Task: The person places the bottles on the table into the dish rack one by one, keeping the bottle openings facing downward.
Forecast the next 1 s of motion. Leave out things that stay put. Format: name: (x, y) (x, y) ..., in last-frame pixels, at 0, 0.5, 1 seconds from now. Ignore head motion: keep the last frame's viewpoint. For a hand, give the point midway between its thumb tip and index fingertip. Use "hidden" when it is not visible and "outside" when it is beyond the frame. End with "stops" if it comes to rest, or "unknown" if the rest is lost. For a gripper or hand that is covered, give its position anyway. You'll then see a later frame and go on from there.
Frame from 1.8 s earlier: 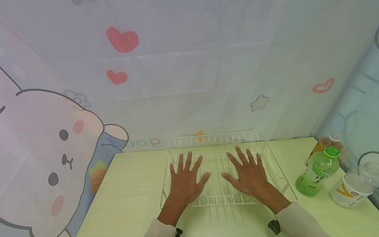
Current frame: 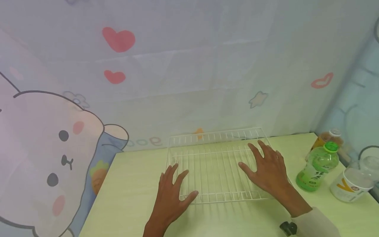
left hand: (191, 177) (178, 191) (173, 196)
right hand: (240, 152) (248, 149) (261, 149)

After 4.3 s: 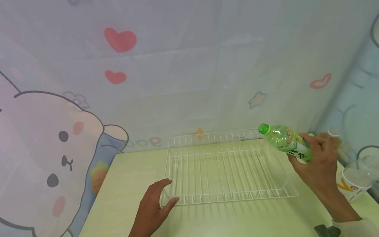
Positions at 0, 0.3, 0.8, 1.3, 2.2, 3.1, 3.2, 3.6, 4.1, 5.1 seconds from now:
green tea plastic bottle: (288, 143) (274, 142) (254, 145) (229, 161) (217, 145) (219, 149) (218, 150) (215, 148) (211, 144) (188, 145)
left hand: (175, 186) (185, 183) (197, 174) (202, 169) (190, 170) (190, 173) (190, 173) (187, 176) (179, 194) (174, 201)
right hand: (287, 144) (275, 141) (251, 143) (229, 154) (242, 143) (224, 143) (223, 143) (219, 140) (215, 136) (189, 136)

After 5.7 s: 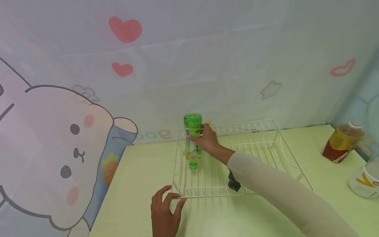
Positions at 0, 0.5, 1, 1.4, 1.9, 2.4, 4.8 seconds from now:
clear bottle with white label: (368, 179) (368, 179) (368, 179) (368, 179) (368, 179) (368, 179) (376, 174)
right hand: (193, 130) (194, 134) (193, 133) (193, 132) (191, 132) (196, 135) (372, 163)

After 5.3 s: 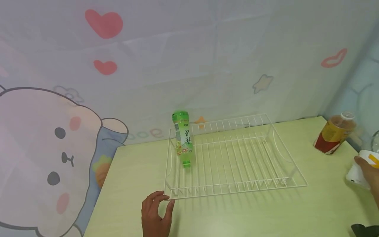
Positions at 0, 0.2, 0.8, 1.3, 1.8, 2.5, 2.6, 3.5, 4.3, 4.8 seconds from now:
clear bottle with white label: (368, 164) (368, 163) (368, 160) (367, 155) (364, 146) (358, 137) (353, 135) (319, 128) (282, 134) (259, 143)
left hand: (172, 195) (172, 195) (172, 195) (171, 194) (172, 194) (172, 194) (171, 194) (170, 194) (172, 188) (187, 173)

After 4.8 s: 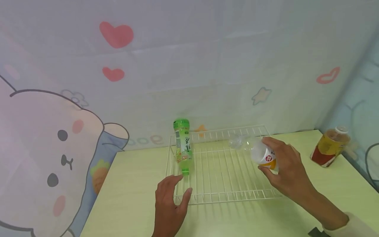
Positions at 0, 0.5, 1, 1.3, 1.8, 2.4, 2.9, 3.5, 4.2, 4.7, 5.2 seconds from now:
clear bottle with white label: (258, 151) (237, 168) (228, 181) (227, 180) (219, 168) (220, 166) (220, 168) (222, 158) (220, 141) (216, 143) (210, 145)
left hand: (187, 179) (204, 174) (208, 180) (206, 181) (195, 177) (193, 177) (194, 179) (185, 185) (174, 200) (164, 201) (164, 202)
right hand: (256, 153) (239, 166) (228, 175) (229, 174) (242, 160) (235, 161) (226, 160) (225, 150) (221, 133) (217, 134) (209, 137)

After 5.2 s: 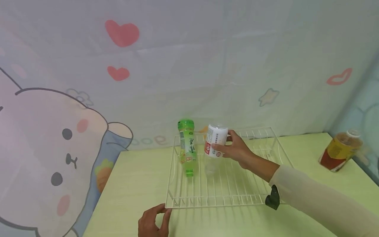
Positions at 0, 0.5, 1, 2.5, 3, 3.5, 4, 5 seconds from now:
right hand: (214, 138) (214, 138) (213, 139) (251, 134) (318, 128) (345, 138) (333, 147) (334, 150)

